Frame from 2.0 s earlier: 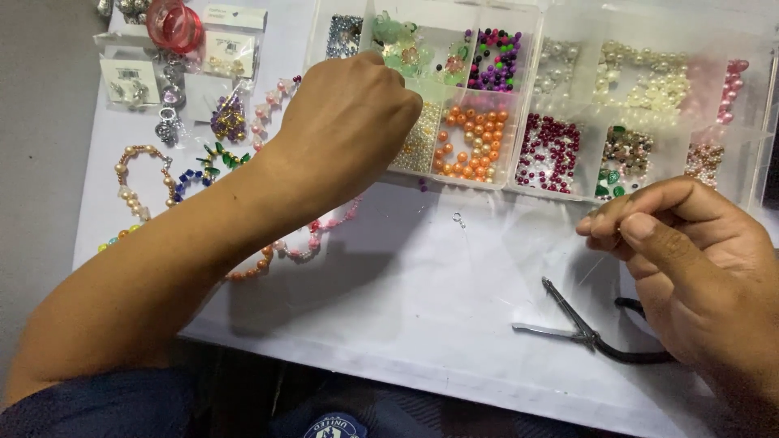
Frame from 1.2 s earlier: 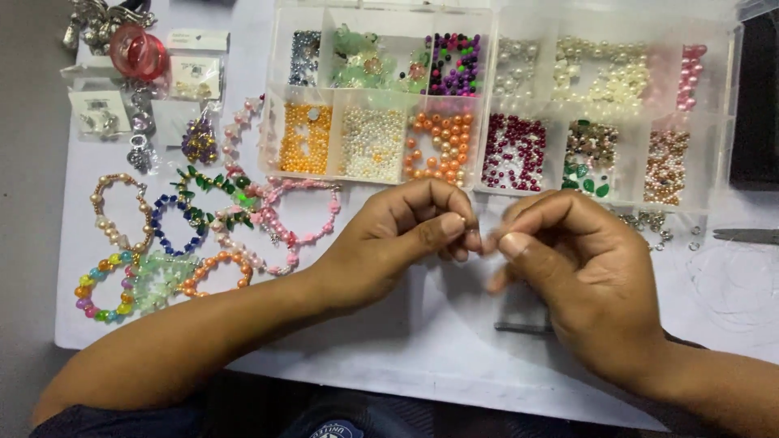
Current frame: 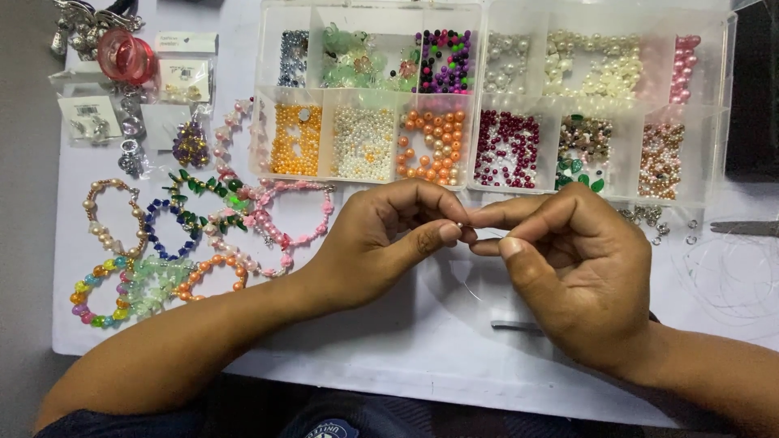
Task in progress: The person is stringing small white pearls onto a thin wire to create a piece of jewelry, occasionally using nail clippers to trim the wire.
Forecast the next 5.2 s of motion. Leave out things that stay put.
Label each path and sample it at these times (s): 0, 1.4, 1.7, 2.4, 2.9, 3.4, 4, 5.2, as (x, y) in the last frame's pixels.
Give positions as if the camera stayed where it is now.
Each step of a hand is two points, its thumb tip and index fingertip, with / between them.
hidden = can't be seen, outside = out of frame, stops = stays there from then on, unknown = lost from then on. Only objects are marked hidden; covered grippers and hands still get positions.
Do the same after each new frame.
thin clear beading wire with metal clasp: (470, 280) (469, 281) (468, 282) (488, 256) (527, 289) (535, 291) (418, 298) (411, 292)
tiny bead: (460, 225) (463, 231) (464, 232) (472, 252) hidden hidden hidden hidden
left hand: (456, 232)/(463, 222) (456, 235)/(463, 223) (455, 236)/(462, 222) (460, 232)/(457, 246) (515, 315)/(502, 294) (538, 304)/(543, 260) (495, 89)/(524, 91) (363, 21)/(368, 37)
right hand: (508, 243)/(520, 245) (498, 246)/(512, 250) (491, 251)/(504, 253) (526, 243)/(501, 216) (529, 283)/(538, 252) (571, 279)/(568, 258) (453, 331)/(452, 326) (456, 340)/(449, 330)

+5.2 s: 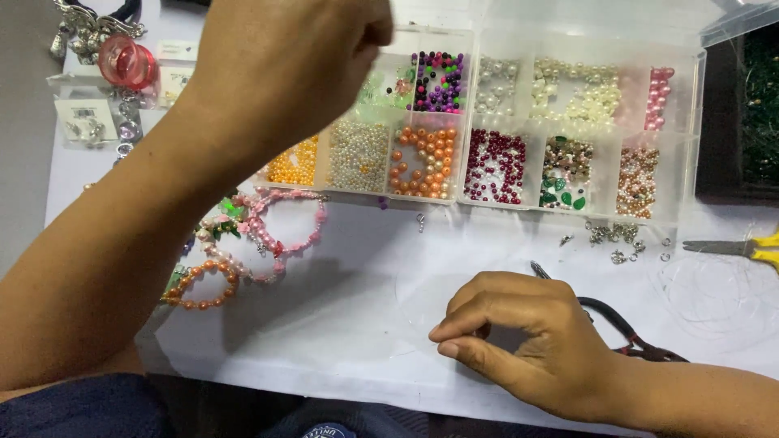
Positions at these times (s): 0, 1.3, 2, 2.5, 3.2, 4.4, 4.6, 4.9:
thin clear beading wire with metal clasp: (399, 298) (394, 298) (393, 296) (392, 296) (477, 262) (483, 288) (482, 289) (475, 287)
pale translucent flower bead: hidden hidden hidden hidden (433, 187) (464, 241) (467, 246) (474, 266)
left hand: (360, 37)/(365, 52) (308, 64)/(328, 78) (345, 52)/(358, 61) (338, 55)/(367, 51) (436, 199)/(460, 158) (456, 246)/(439, 218) (460, 251)/(442, 224) (470, 273)/(491, 223)
right hand: (442, 346)/(436, 336) (438, 346)/(432, 341) (440, 336)/(436, 336) (443, 331)/(439, 330) (518, 253)/(513, 250) (504, 271)/(514, 278) (501, 268)/(511, 277) (487, 273)/(496, 277)

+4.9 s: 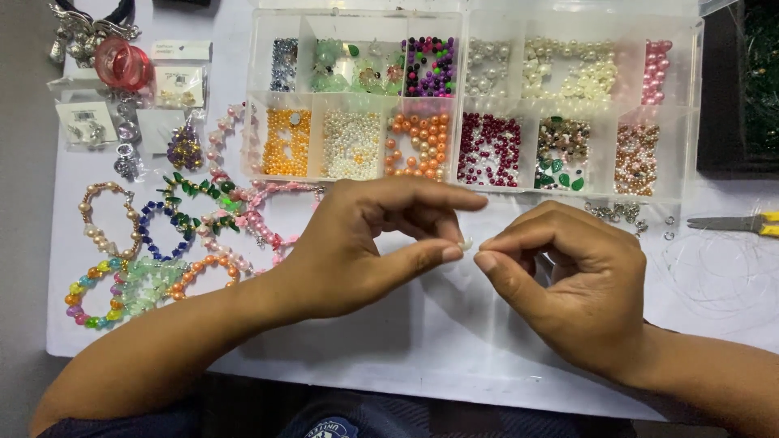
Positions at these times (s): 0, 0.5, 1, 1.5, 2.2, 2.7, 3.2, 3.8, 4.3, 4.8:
thin clear beading wire with metal clasp: (470, 268) (474, 265) (479, 274) (427, 316) (529, 275) (548, 256) (568, 235) (522, 227) (455, 298) (434, 320)
pale translucent flower bead: (465, 245) (458, 268) (451, 291) (411, 277) (475, 241) (449, 257) (427, 272) (410, 265) (435, 250) (420, 270)
left hand: (461, 251)/(481, 202) (469, 271)/(473, 260) (467, 261)/(477, 268) (474, 78)/(495, 78) (517, 51)/(526, 52) (614, 341)/(651, 286) (468, 246)/(499, 263) (425, 298)/(443, 262) (500, 144)/(493, 157) (541, 53)/(564, 71)
right hand: (481, 252)/(490, 257) (474, 269)/(479, 261) (479, 274)/(474, 267) (474, 332)/(465, 324) (627, 279)/(619, 267) outside/(756, 261) unknown

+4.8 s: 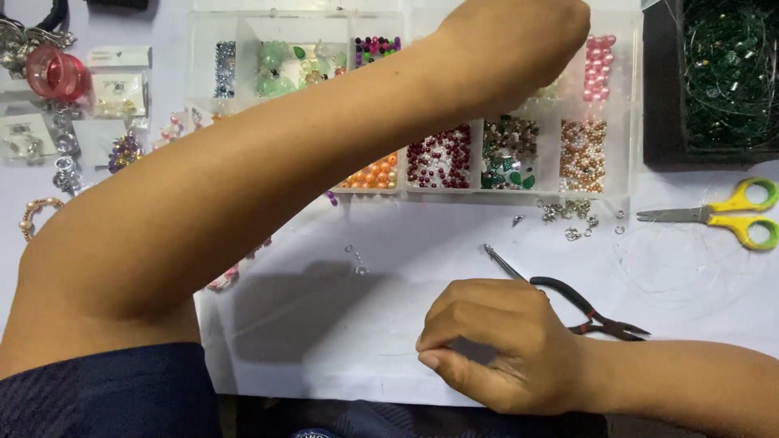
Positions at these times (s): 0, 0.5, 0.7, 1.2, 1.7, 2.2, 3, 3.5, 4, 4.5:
thin clear beading wire with metal clasp: (380, 319) (384, 321) (383, 321) (379, 320) (384, 312) (434, 268) (442, 245) (441, 244) (439, 242) (439, 249)
left hand: (493, 44)/(515, 61) (482, 24)/(502, 53) (477, 32)/(495, 54) (467, 52)/(488, 72) unknown
right hand: (424, 352)/(429, 350) (427, 345)/(431, 347) (427, 344)/(431, 346) (423, 339)/(427, 342) (440, 303)/(438, 300) (465, 241)/(463, 238) (459, 256)/(469, 262) (456, 255)/(464, 262) (458, 254)/(467, 260) (459, 262)/(470, 267)

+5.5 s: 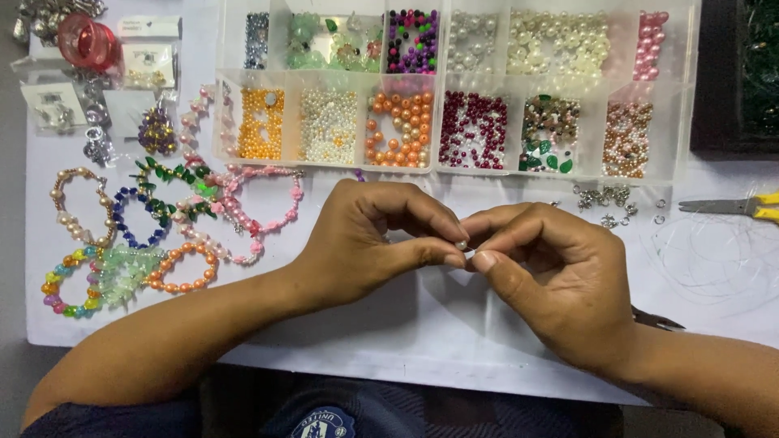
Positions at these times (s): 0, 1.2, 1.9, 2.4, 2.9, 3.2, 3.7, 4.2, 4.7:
thin clear beading wire with metal clasp: (470, 255) (536, 219) (531, 205) (548, 197) (500, 236) (406, 325) (400, 303) stops
pale translucent flower bead: hidden hidden (410, 265) (415, 257) (420, 249) (405, 251) stops
small white pearl: (463, 246) hidden (421, 262) (423, 257) (425, 251) (406, 254) stops
left hand: (461, 260)/(458, 239) (446, 248)/(466, 249) (425, 242)/(452, 230) (425, 247)/(435, 219) (427, 204)/(434, 184) (499, 47)/(540, 43) outside/(547, 25) outside/(543, 33) outside/(564, 30)
right hand: (481, 260)/(484, 262) (729, 113)/(703, 94) (726, 81)/(699, 75) (733, 85)/(719, 68) (637, 182)/(642, 179) (501, 299)/(509, 297) (497, 298)/(498, 295) (498, 294)/(497, 293) (491, 295)/(494, 293)

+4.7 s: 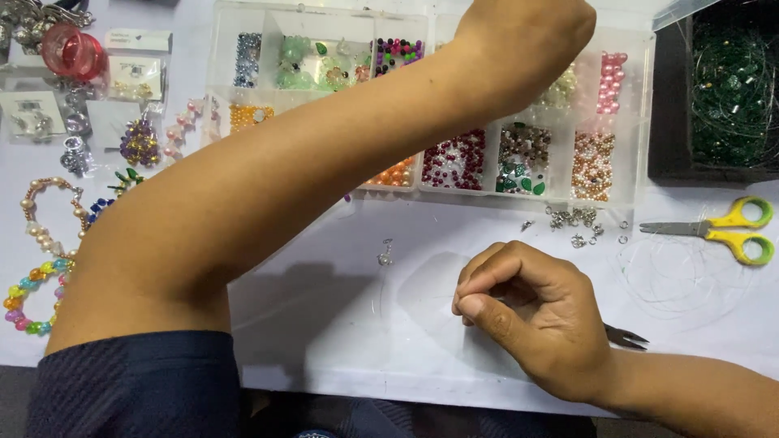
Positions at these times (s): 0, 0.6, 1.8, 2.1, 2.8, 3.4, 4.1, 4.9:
thin clear beading wire with metal clasp: (380, 307) (383, 305) (449, 259) (455, 249) (460, 255) (462, 254) (459, 268) (470, 257)
small white pearl: hidden hidden (433, 223) (441, 232) (446, 247) (451, 251) (461, 261) (496, 262)
left hand: (503, 22)/(532, 61) (506, 38)/(530, 62) (433, 233)/(436, 208) (439, 246)/(440, 216) (450, 251)/(443, 228) (451, 255)/(446, 240) (459, 262)/(450, 257) (440, 254)/(434, 249)
right hand: (466, 302)/(468, 300) (468, 288)/(470, 286) (483, 245)/(490, 249) (472, 254)/(479, 257) (469, 264)/(479, 267) (470, 265)/(478, 264) (463, 274)/(468, 266) (506, 269)/(503, 255)

